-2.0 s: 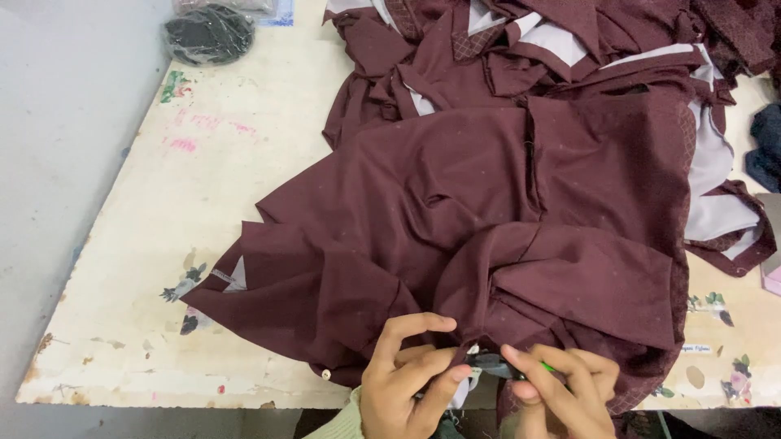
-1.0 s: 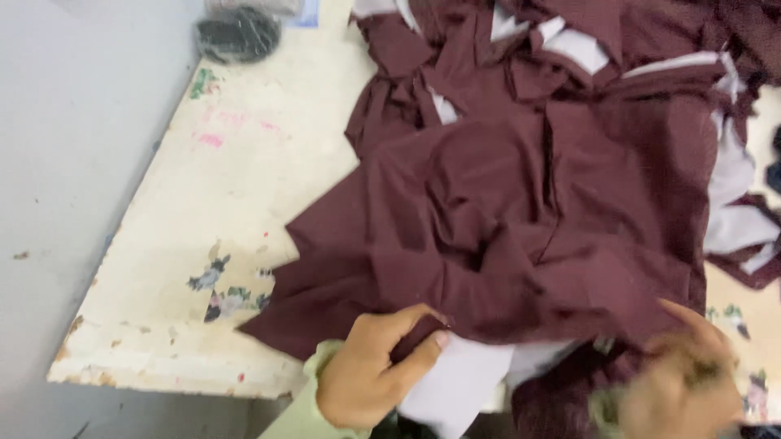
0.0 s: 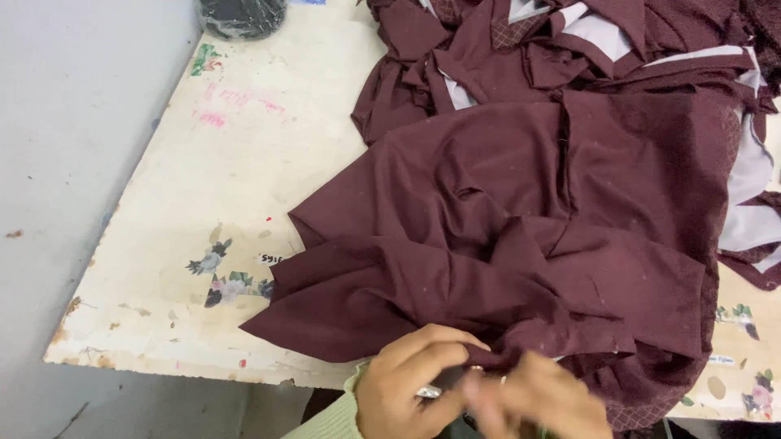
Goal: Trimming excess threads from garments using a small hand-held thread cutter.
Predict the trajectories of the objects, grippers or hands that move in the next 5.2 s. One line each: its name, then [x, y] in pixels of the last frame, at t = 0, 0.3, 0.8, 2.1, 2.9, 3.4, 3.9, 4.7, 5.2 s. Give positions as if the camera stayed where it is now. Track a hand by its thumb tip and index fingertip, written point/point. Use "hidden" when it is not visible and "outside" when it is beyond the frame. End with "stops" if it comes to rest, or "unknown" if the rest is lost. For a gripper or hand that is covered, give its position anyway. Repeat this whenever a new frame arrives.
green-handled thread cutter: [581, 358] [530, 356] [519, 351] [579, 376] [544, 377] [583, 403] [656, 429] [592, 363] [575, 367]
maroon garment with grey lining: [506, 238] [511, 239] [510, 235] [476, 247] [517, 246] [509, 250] [510, 241] [518, 239] [517, 242]
left hand: [478, 376]/[485, 357] [480, 361]/[465, 355] [480, 353]/[471, 350] [472, 394]/[451, 355] [511, 387]/[490, 363] [483, 385]/[483, 330] [476, 352]/[488, 347] [472, 343]/[483, 348] [483, 348]/[485, 350]
right hand: [498, 379]/[508, 350] [553, 372]/[524, 376] [526, 358]/[513, 334] [567, 397]/[599, 343] [534, 366]/[530, 360] [515, 368]/[526, 375] [636, 383]/[603, 374] [638, 388]/[647, 353] [641, 410]/[657, 417]

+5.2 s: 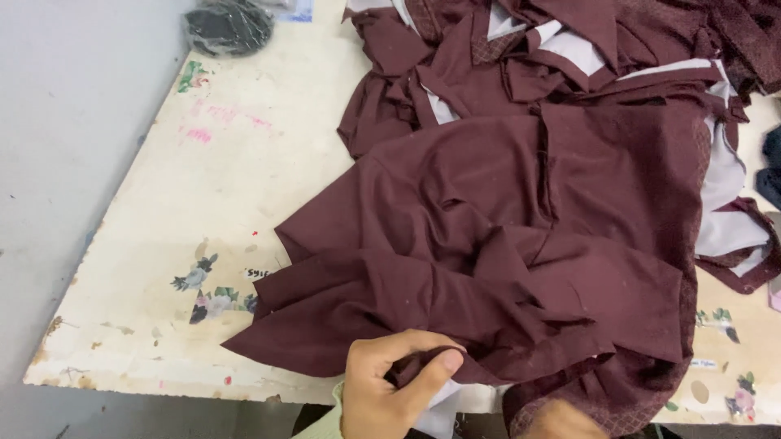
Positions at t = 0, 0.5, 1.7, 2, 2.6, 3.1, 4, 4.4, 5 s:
green-handled thread cutter: [554, 363] [538, 368] [525, 396] [536, 395] [519, 402] [571, 360] [566, 335] [630, 396] [605, 438]
maroon garment with grey lining: [488, 244] [474, 239] [471, 235] [469, 235] [466, 232] [473, 242] [469, 230] [453, 256] [469, 261]
left hand: [459, 350]/[461, 353] [455, 355]/[460, 353] [435, 381]/[454, 383] [432, 382]/[452, 383] [436, 372]/[453, 377] [452, 363]/[454, 350] [382, 328]/[373, 299] [453, 325]/[486, 343] [486, 356]/[474, 378]
right hand: [618, 402]/[635, 408] [550, 371]/[547, 352] [508, 407]/[512, 370] [522, 394]/[514, 372] [492, 410]/[501, 377] [524, 325]/[513, 337] [529, 316]/[530, 294] [590, 410]/[590, 352] [557, 384]/[546, 372]

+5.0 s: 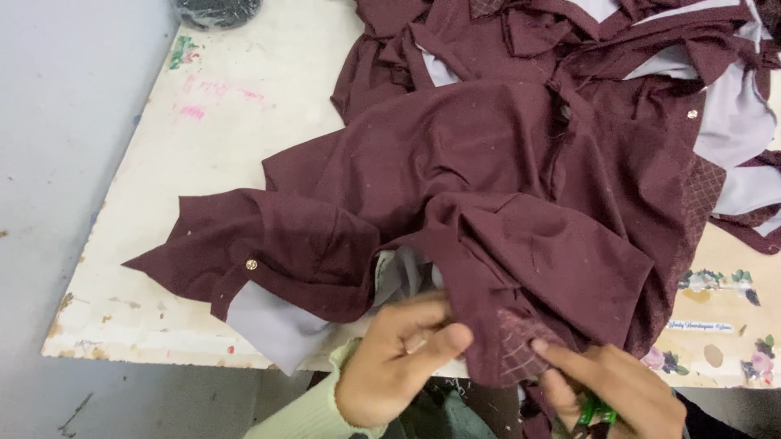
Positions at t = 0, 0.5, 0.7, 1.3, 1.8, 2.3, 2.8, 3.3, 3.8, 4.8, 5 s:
green-handled thread cutter: [596, 411] [557, 394] [547, 389] [640, 405] [598, 400] [587, 430] [632, 411] [603, 424] [591, 388] outside [762, 340]
maroon garment with grey lining: [458, 232] [444, 231] [436, 232] [434, 232] [451, 230] [454, 233] [450, 243] [454, 241] [455, 238] [460, 242] [461, 248]
left hand: [468, 327]/[459, 350] [470, 337]/[418, 375] [466, 343]/[418, 379] [459, 330]/[419, 363] [477, 330]/[423, 359] [489, 330]/[473, 360] [511, 369]/[521, 364] [510, 369]/[528, 359] [497, 350]/[518, 342] [435, 324]/[439, 317] [451, 357]/[472, 349]
right hand: [549, 356]/[537, 344] [537, 408]/[526, 364] [526, 397]/[512, 362] [612, 409]/[623, 367] [579, 407]/[564, 371] [599, 432]/[568, 372] [567, 374]/[570, 352] [546, 369]/[540, 370] [582, 407]/[583, 363] [746, 347]/[719, 346] [728, 285]/[719, 292]

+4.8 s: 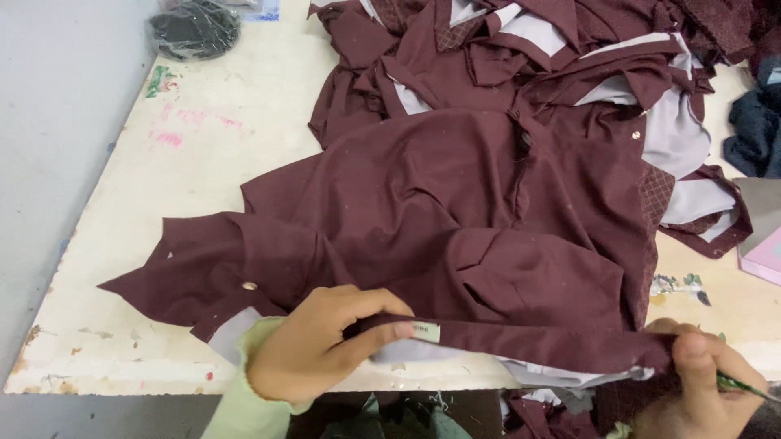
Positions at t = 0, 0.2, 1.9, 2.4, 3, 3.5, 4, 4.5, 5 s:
green-handled thread cutter: [736, 383] [700, 333] hidden hidden [475, 394] [526, 365] [489, 343] [573, 410] [546, 389]
maroon garment with grey lining: [433, 256] [433, 261] [439, 279] [448, 308] [475, 294] [477, 293] [479, 296] [502, 290] [518, 287]
left hand: [410, 334]/[415, 327] [425, 363]/[445, 356] [224, 226]/[248, 222] [344, 319]/[384, 303] [403, 346]/[393, 343] [405, 347]/[453, 352] [401, 336]/[443, 326] [483, 343]/[478, 344] [498, 358]/[507, 352]
right hand: [689, 340]/[669, 342] [669, 285]/[664, 292] [675, 252]/[688, 274] unknown

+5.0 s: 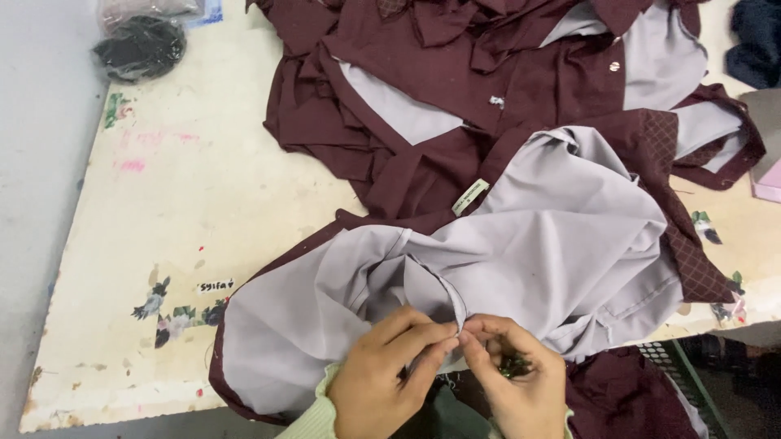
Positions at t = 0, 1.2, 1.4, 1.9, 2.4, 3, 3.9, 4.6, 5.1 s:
green-handled thread cutter: [512, 365] [495, 357] [486, 346] [495, 361] [447, 352] [438, 332] [429, 376] [432, 355] hidden
maroon garment with grey lining: [470, 262] [435, 273] [434, 269] [422, 268] [402, 271] [388, 275] [372, 281] [372, 283] [393, 278]
left hand: [444, 343]/[454, 335] [429, 339]/[432, 347] [409, 328]/[411, 330] [361, 337]/[331, 318] [360, 351]/[332, 320] [351, 360]/[328, 319] [343, 395]/[325, 352] [340, 415]/[312, 358] [336, 361]/[323, 374]
right hand: [463, 340]/[465, 330] [473, 359]/[477, 337] [439, 352]/[448, 332] [454, 327]/[453, 303] [392, 379]/[426, 314] [420, 350]/[411, 319] [387, 359]/[390, 331] [402, 393]/[415, 339] [403, 370]/[394, 359]

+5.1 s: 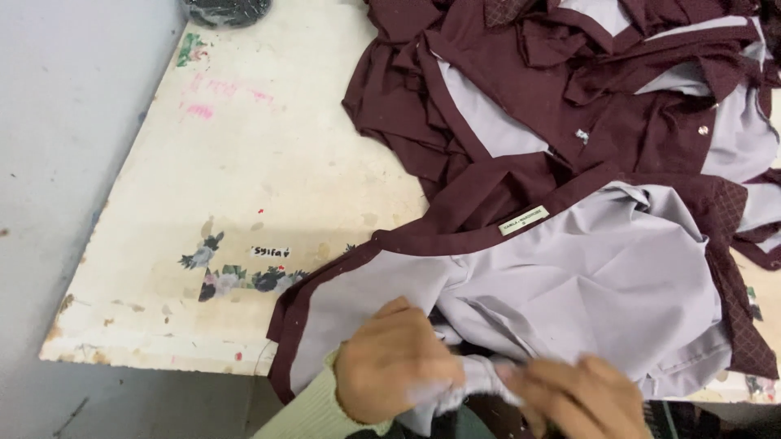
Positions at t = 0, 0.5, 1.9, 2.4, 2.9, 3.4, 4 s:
green-handled thread cutter: hidden hidden [625, 262] [630, 297] [705, 372] [518, 321] [487, 313]
maroon garment with grey lining: [525, 293] [523, 288] [371, 291] [371, 288] [411, 286] [422, 294] [396, 302]
left hand: [456, 364]/[448, 375] [452, 390]/[438, 416] [164, 269]/[235, 230] [282, 284]/[298, 254] [368, 160]/[373, 140] [462, 307]/[447, 296] [429, 291]/[426, 289]
right hand: [518, 386]/[505, 372] [506, 403]/[509, 389] [635, 241]/[651, 240] [610, 291]/[621, 258] [747, 349]/[751, 327] [493, 320]/[479, 299] [492, 325]/[486, 300]

